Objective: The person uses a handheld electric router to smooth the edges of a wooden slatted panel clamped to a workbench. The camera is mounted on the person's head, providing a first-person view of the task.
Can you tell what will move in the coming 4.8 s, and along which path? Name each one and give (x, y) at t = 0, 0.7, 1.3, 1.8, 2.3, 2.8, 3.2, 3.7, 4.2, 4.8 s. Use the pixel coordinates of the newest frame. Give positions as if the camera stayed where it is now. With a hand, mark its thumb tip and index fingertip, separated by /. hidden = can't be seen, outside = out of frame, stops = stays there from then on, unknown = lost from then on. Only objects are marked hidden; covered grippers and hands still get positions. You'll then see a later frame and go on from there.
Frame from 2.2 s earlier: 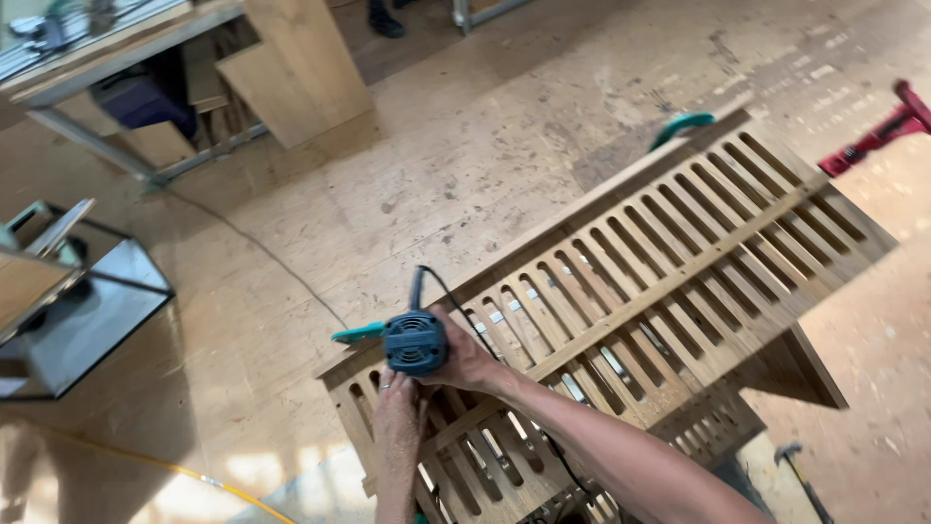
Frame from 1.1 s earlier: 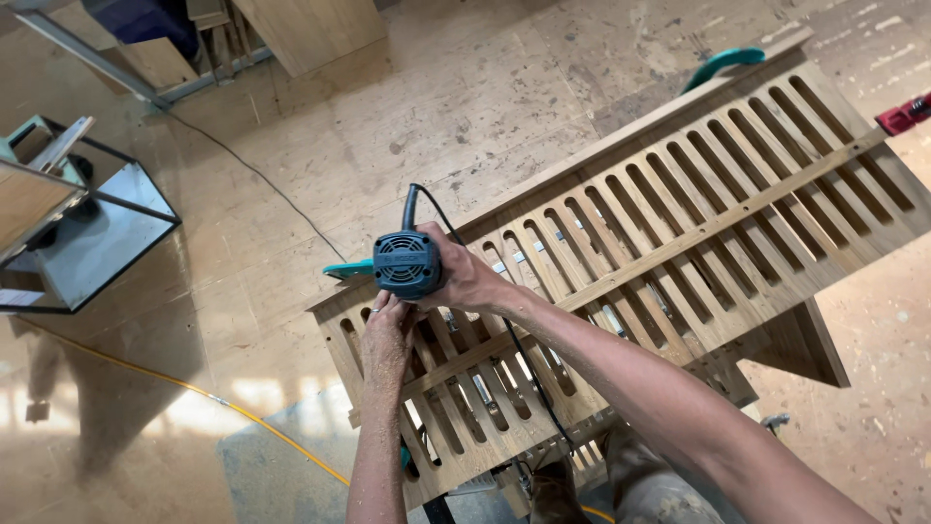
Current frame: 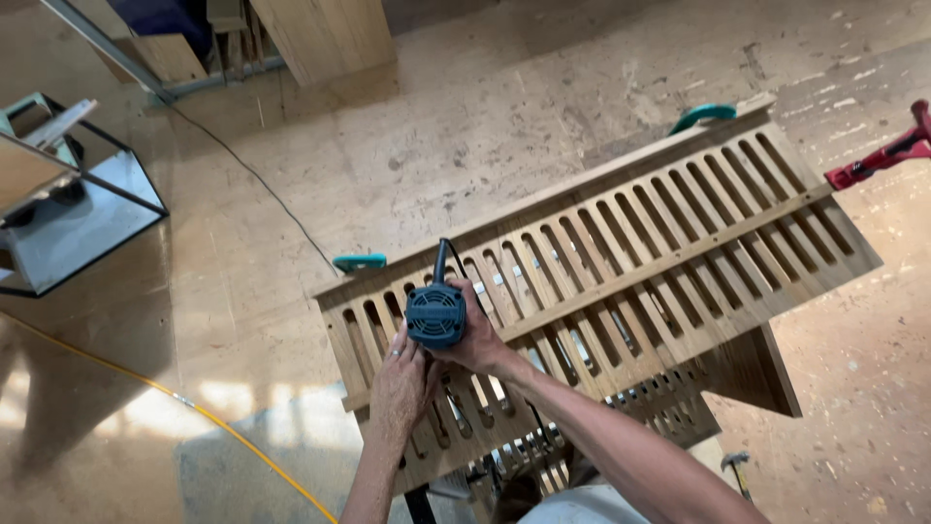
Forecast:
blue handheld electric router: (436, 317) (413, 268) (424, 271) (445, 302) (432, 264) (418, 248) (408, 229) (385, 240) (388, 254) (406, 270)
left hand: (446, 366)/(430, 326) (411, 325)/(410, 289) (423, 315)/(421, 289) (437, 347)/(431, 325) (436, 333)/(427, 306) (431, 321)/(420, 295) (410, 310)/(400, 294) (389, 316)/(382, 306) (395, 326)/(388, 317) (410, 343)/(402, 330)
right hand: (418, 345)/(436, 285) (402, 288)/(413, 235) (413, 300)/(415, 252) (424, 334)/(427, 293) (409, 301)/(420, 256) (398, 265)/(411, 238) (371, 245)/(390, 230) (358, 259)/(380, 232) (367, 271)/(387, 243) (384, 303)/(399, 266)

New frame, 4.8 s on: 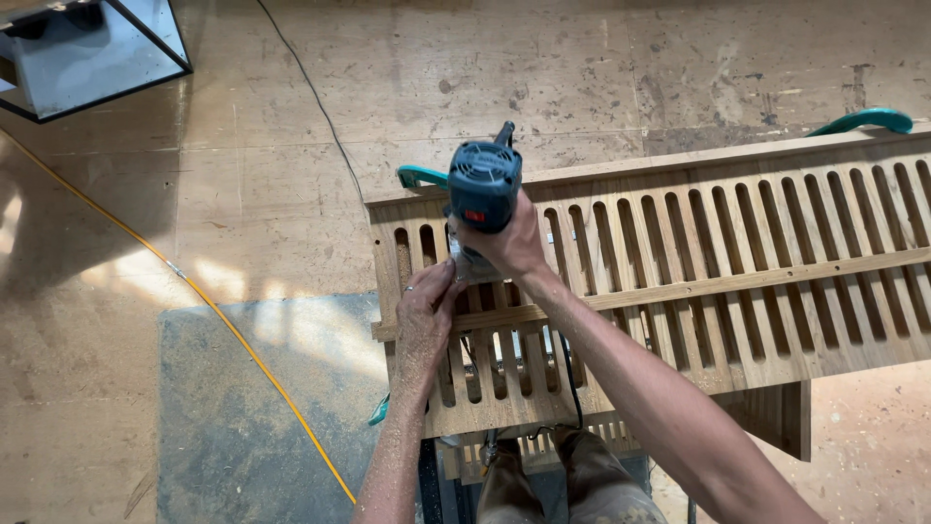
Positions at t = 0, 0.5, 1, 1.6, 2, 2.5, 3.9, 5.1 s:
blue handheld electric router: (483, 201) (489, 242) (497, 235) (499, 233) (499, 227) (498, 217) (491, 204) (501, 241)
left hand: (462, 283)/(455, 266) (467, 293)/(459, 276) (466, 288)/(460, 273) (458, 288)/(461, 267) (460, 282)/(460, 260) (459, 269)/(458, 250) (502, 316)/(458, 246) (487, 322)/(470, 280)
right hand: (453, 231)/(478, 193) (449, 270)/(483, 239) (450, 263)/(488, 226) (455, 261)/(502, 216) (451, 253)/(499, 212) (449, 241)/(504, 199) (463, 249)/(488, 194) (474, 279)/(494, 220)

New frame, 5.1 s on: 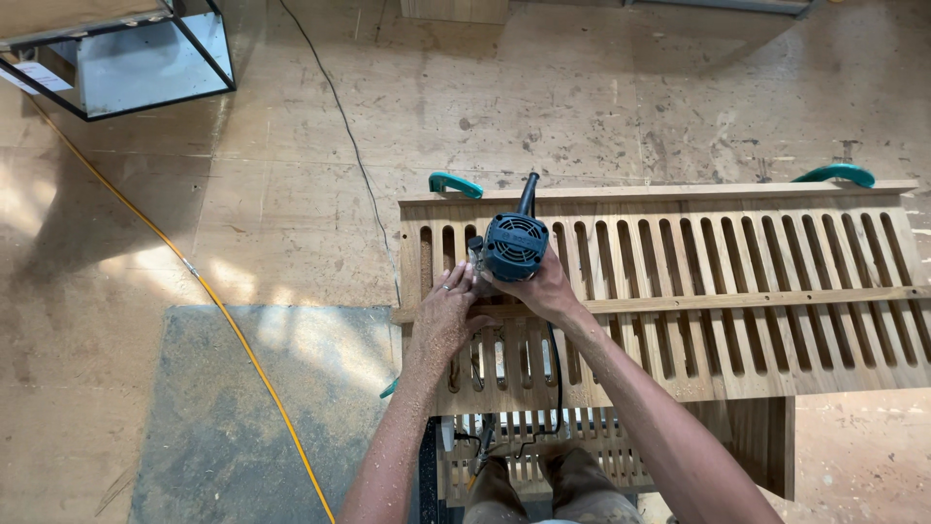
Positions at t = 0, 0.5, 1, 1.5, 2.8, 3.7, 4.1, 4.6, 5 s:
blue handheld electric router: (514, 249) (508, 230) (518, 250) (522, 256) (529, 263) (513, 219) (496, 211) (508, 208) (511, 248)
left hand: (494, 323)/(481, 284) (493, 325)/(477, 265) (497, 317)/(481, 284) (494, 315)/(479, 278) (435, 269)/(402, 256) (432, 280)/(399, 263) (434, 280)/(413, 241) (510, 308)/(483, 240) (497, 330)/(487, 268)
right hand: (488, 277)/(509, 229) (484, 259)/(507, 215) (489, 280)/(513, 236) (486, 275)/(524, 238) (477, 283)/(530, 244) (469, 236)/(520, 209) (482, 226)/(498, 186) (483, 231)/(503, 203) (486, 267)/(506, 235)

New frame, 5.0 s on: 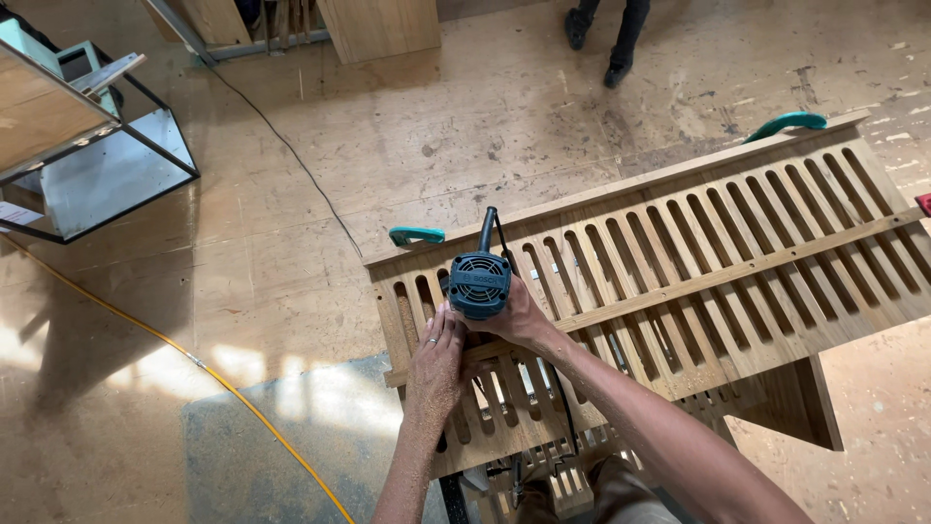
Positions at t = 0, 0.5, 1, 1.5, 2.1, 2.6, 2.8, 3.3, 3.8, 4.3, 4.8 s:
blue handheld electric router: (479, 288) (460, 253) (479, 307) (479, 308) (475, 291) (463, 262) (461, 261) (456, 259) (480, 289) (487, 308) (469, 271)
left hand: (488, 372)/(461, 313) (489, 377)/(435, 286) (486, 367)/(449, 317) (480, 363)/(439, 319) (451, 338)/(444, 302) (436, 310)/(434, 272) (435, 309)/(431, 267) (450, 307)/(425, 267) (459, 332)/(448, 302) (451, 349)/(444, 315) (451, 326)/(433, 281)
right hand: (457, 316)/(468, 279) (443, 291)/(453, 254) (455, 333)/(467, 295) (453, 332)/(468, 296) (443, 313)/(464, 274) (434, 284)/(456, 245) (438, 285)/(451, 253) (437, 282)/(451, 249) (448, 312)/(462, 274) (448, 334)/(465, 294) (433, 305)/(465, 260)

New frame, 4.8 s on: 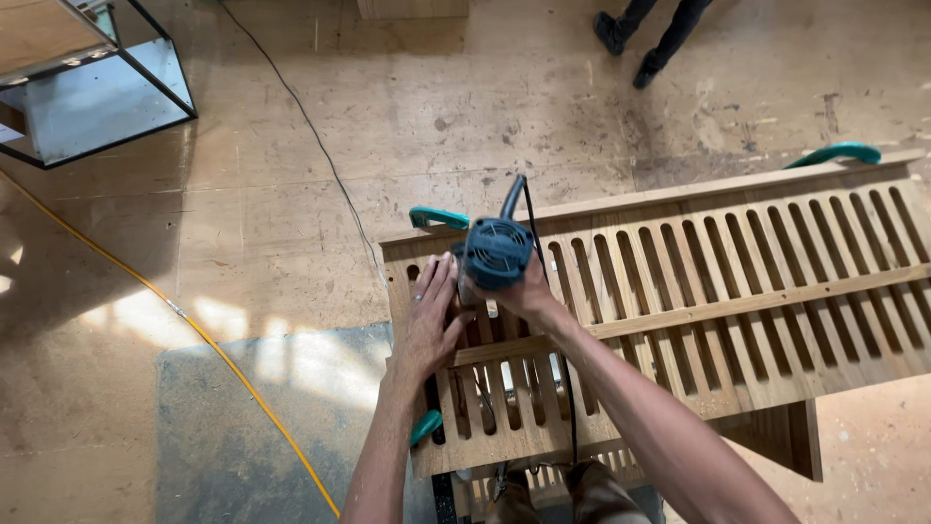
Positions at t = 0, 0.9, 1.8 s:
blue handheld electric router: (496, 256) (506, 287) (492, 218)
left hand: (469, 312)/(456, 262) (476, 330)/(468, 291) (479, 301)/(469, 267)
right hand: (456, 288)/(492, 244) (468, 296)/(495, 253) (464, 234)/(480, 212)

